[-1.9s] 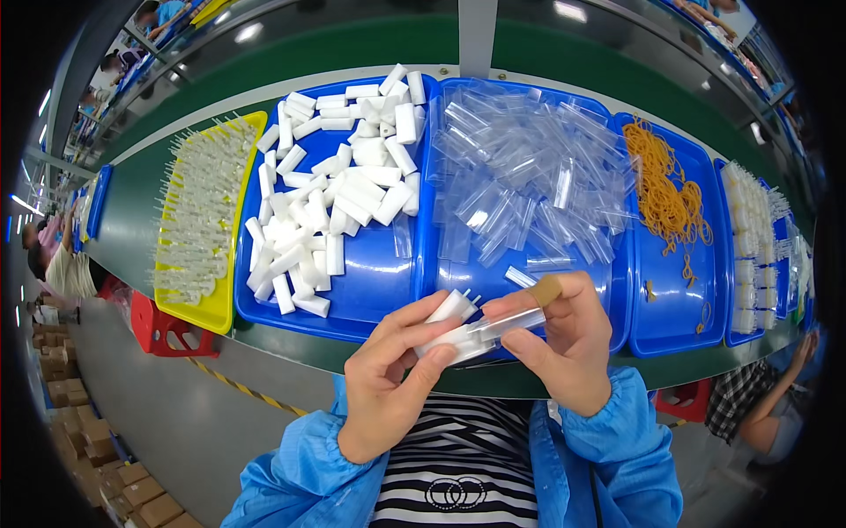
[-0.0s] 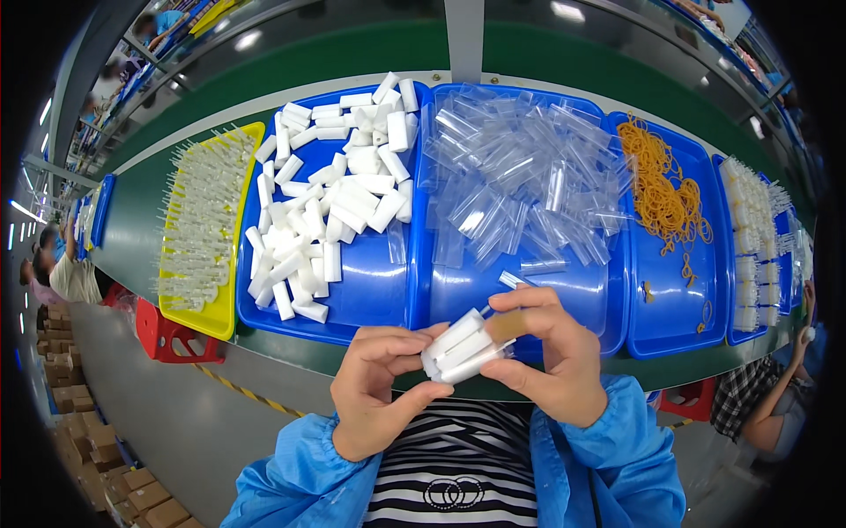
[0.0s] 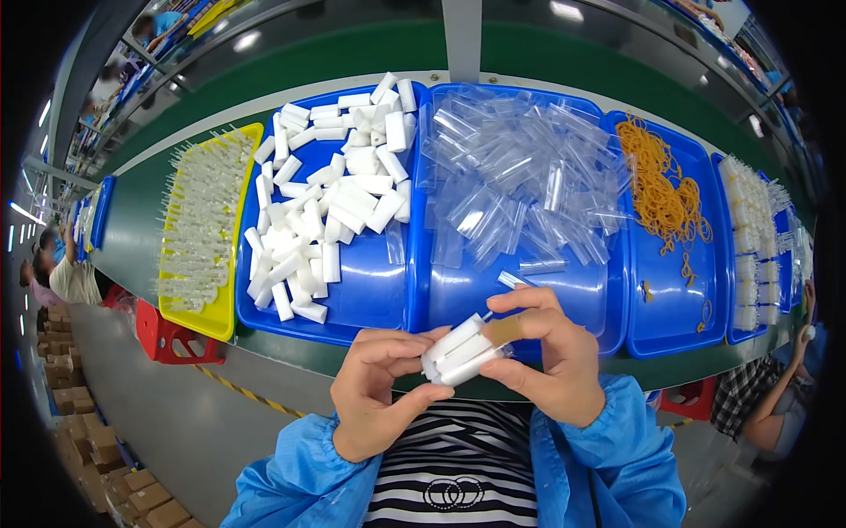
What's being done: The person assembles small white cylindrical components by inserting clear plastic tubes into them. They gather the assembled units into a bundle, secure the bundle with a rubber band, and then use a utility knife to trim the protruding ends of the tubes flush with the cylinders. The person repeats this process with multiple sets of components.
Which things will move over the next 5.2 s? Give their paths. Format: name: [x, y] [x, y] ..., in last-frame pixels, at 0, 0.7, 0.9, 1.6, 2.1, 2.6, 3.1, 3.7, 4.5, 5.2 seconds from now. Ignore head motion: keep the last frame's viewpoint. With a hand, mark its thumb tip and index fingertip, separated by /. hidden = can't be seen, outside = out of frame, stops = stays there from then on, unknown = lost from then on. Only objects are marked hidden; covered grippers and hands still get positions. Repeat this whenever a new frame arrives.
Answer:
bundle of white pieces on a pronged holder: [461, 352] [458, 336] [457, 337] [450, 341] [443, 343] [470, 351] [459, 356] [450, 344] [448, 335] [444, 338]
clear plastic sleeve: [541, 267] [537, 264] [536, 263] [500, 330] [485, 343] [481, 367] hidden hidden hidden hidden
clear plastic sleeve: [516, 281] [516, 281] [516, 281] [516, 281] [516, 281] [516, 281] [516, 281] [520, 297] [500, 320] [484, 356]
left hand: [449, 393]/[418, 344] [443, 368]/[450, 327] [443, 366]/[448, 332] [445, 363]/[443, 334] [447, 366]/[445, 339] [440, 382]/[431, 365] [445, 385]/[450, 345] [436, 370]/[441, 339] [440, 361]/[442, 331] [450, 370]/[450, 345]
right hand: [483, 374]/[494, 334] [552, 300]/[540, 265] [558, 303]/[546, 267] [491, 344]/[517, 309] [488, 352]/[502, 325] [505, 359]/[526, 314] [495, 381]/[495, 343] [541, 294]/[543, 235] [503, 338]/[500, 301] [492, 368]/[490, 352]

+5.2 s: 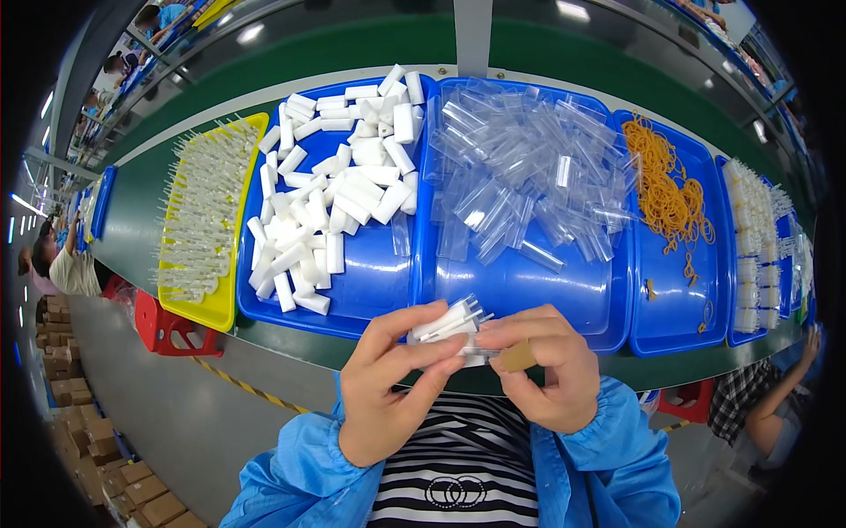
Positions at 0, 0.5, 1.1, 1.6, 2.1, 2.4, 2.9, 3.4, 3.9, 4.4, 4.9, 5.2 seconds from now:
bundle of white pieces on a pronged holder: [449, 331] [454, 330] [474, 346] [480, 348] [483, 352] [470, 348] [465, 334] [456, 329] [454, 338] [457, 329] [476, 345] [467, 365]
clear plastic sleeve: [542, 255] [542, 255] [542, 255] [542, 255] [542, 255] [542, 255] [553, 291] [505, 317] [502, 345] [490, 342] [485, 361] hidden
left hand: [454, 363]/[455, 338] [454, 361]/[455, 332] [456, 388]/[436, 349] [457, 391]/[440, 356] [459, 395]/[460, 349] [455, 381]/[463, 347] [452, 362]/[456, 331] [449, 353]/[450, 321] [455, 355]/[457, 331] [457, 354]/[458, 323] [450, 384]/[442, 355] [461, 386]/[466, 320]
right hand: [496, 362]/[496, 345] [504, 342]/[512, 305] [504, 366]/[529, 332] [512, 362]/[532, 328] [511, 378]/[521, 354] [525, 349]/[530, 321] [554, 300]/[561, 250] [501, 326]/[523, 285] [486, 356]/[509, 325] [493, 349]/[500, 319] [487, 366]/[505, 332] [493, 381]/[496, 340]

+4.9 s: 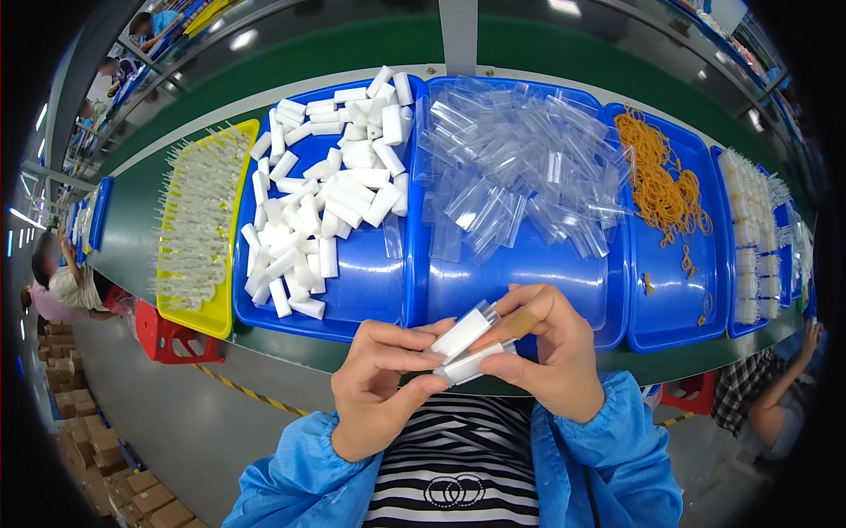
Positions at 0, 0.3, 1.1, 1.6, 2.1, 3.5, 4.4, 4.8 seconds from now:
bundle of white pieces on a pronged holder: [471, 346] [462, 366] [456, 346] [460, 349] [429, 320] [451, 379] [490, 375] [492, 365]
orange rubber band: hidden hidden hidden [672, 245] [512, 335] [427, 399] [459, 379] [492, 364]
left hand: [446, 386]/[437, 357] [457, 388]/[462, 321] [507, 375]/[489, 350] [509, 371]/[492, 352] [501, 332]/[475, 314] [493, 398]/[491, 323] [512, 385]/[473, 275] [488, 425]/[471, 310]
right hand: [483, 367]/[500, 332] [488, 381]/[490, 340] [665, 206]/[671, 190] [682, 256]/[688, 250] [552, 348]/[550, 325] [489, 423]/[505, 350] [463, 404]/[470, 336] [501, 401]/[504, 316]

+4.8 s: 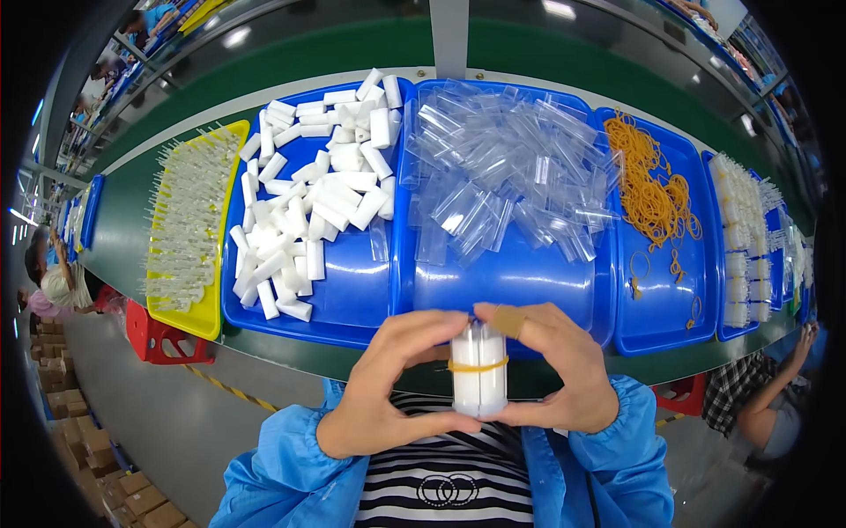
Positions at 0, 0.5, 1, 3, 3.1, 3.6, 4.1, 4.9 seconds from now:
bundle of white pieces on a pronged holder: [478, 368] [471, 359] [477, 362] [745, 269] [744, 269] [737, 281] hidden hidden
left hand: [474, 427]/[457, 313] [476, 396]/[454, 293] [459, 378]/[450, 304] [463, 351]/[468, 323] unknown
right hand: [487, 404]/[490, 320] [481, 401]/[485, 324] [486, 411]/[495, 318] [749, 256]/[764, 259] [749, 256]/[763, 259] [742, 266]/[753, 263] [746, 258]/[745, 253] [281, 289]/[250, 274]

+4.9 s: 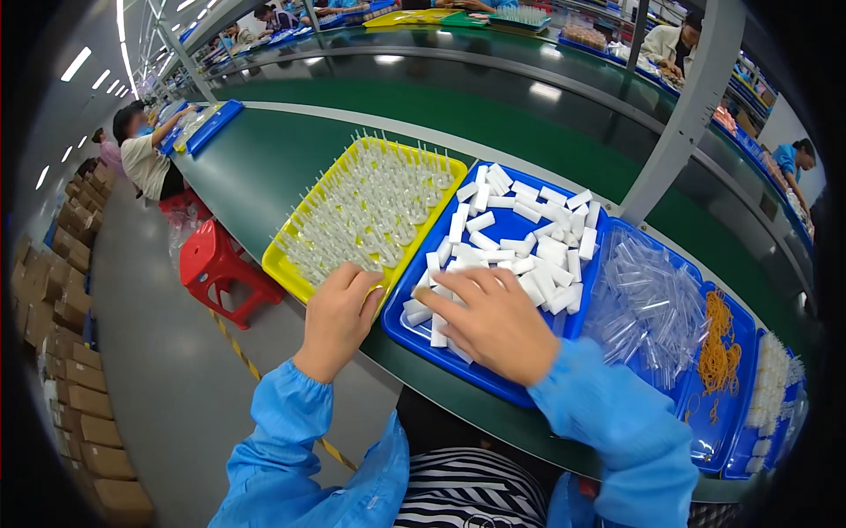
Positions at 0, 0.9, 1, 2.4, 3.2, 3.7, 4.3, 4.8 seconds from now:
white pronged plastic holder: hidden [344, 279] [342, 286] [523, 407] [462, 360] [482, 351] [524, 390] [514, 383]
white wedge-shaped piece: hidden [560, 262] [552, 279] [564, 360] [473, 353] [488, 340] hidden hidden
white wedge-shaped piece: hidden hidden hidden hidden [514, 307] [515, 343] [562, 344] [532, 381]
left hand: [377, 293]/[375, 279] [344, 307]/[343, 291] [345, 314]/[341, 296] [504, 435]/[519, 420] [456, 386]/[450, 374] [471, 375]/[475, 361] [500, 424]/[528, 412] [497, 410]/[512, 397]
right hand: [457, 328]/[439, 302] [565, 278]/[556, 258] [567, 291]/[557, 272] [574, 351]/[570, 343] [523, 325]/[526, 310] [541, 366]/[532, 325] [559, 339]/[560, 321] [533, 376]/[539, 361]

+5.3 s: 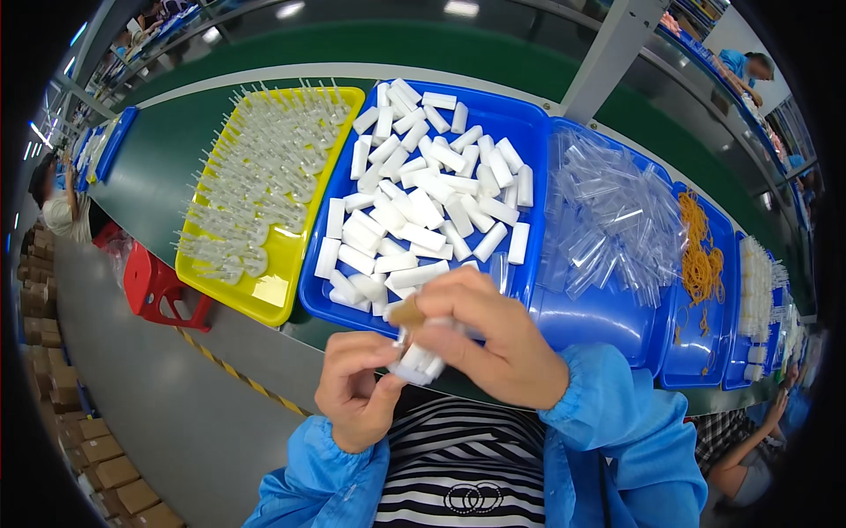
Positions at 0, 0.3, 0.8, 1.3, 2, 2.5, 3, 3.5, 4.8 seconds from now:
white pronged plastic holder: [419, 359] [379, 313] [451, 341] [453, 344] [416, 316] [475, 361] [480, 359] [416, 330] [395, 314]
white wedge-shaped piece: [420, 359] [388, 306] hidden hidden hidden hidden hidden hidden hidden
white wedge-shaped piece: hidden [406, 278] [474, 274] [468, 338] [424, 308] hidden hidden hidden hidden
white wedge-shaped piece: hidden [434, 323] [434, 323] [447, 329] [466, 338] [519, 312] [497, 358] [428, 322] hidden
white wedge-shaped piece: hidden hidden hidden hidden [458, 286] [458, 286] [458, 286] [457, 289] [407, 307]
left hand: [405, 371]/[385, 353] [382, 347]/[378, 335] [433, 387]/[459, 374] [446, 379]/[447, 368] [410, 349]/[410, 338] [452, 402]/[474, 396] [463, 400]/[479, 388] [416, 367]/[419, 355] [395, 351]/[404, 339]
right hand: [426, 330]/[415, 303] [434, 285]/[417, 267] [474, 283]/[475, 241] [474, 339]/[479, 299] [471, 363]/[466, 327] [509, 284]/[502, 293] [467, 334]/[492, 329] [467, 314]/[470, 298] [467, 330]/[460, 321]

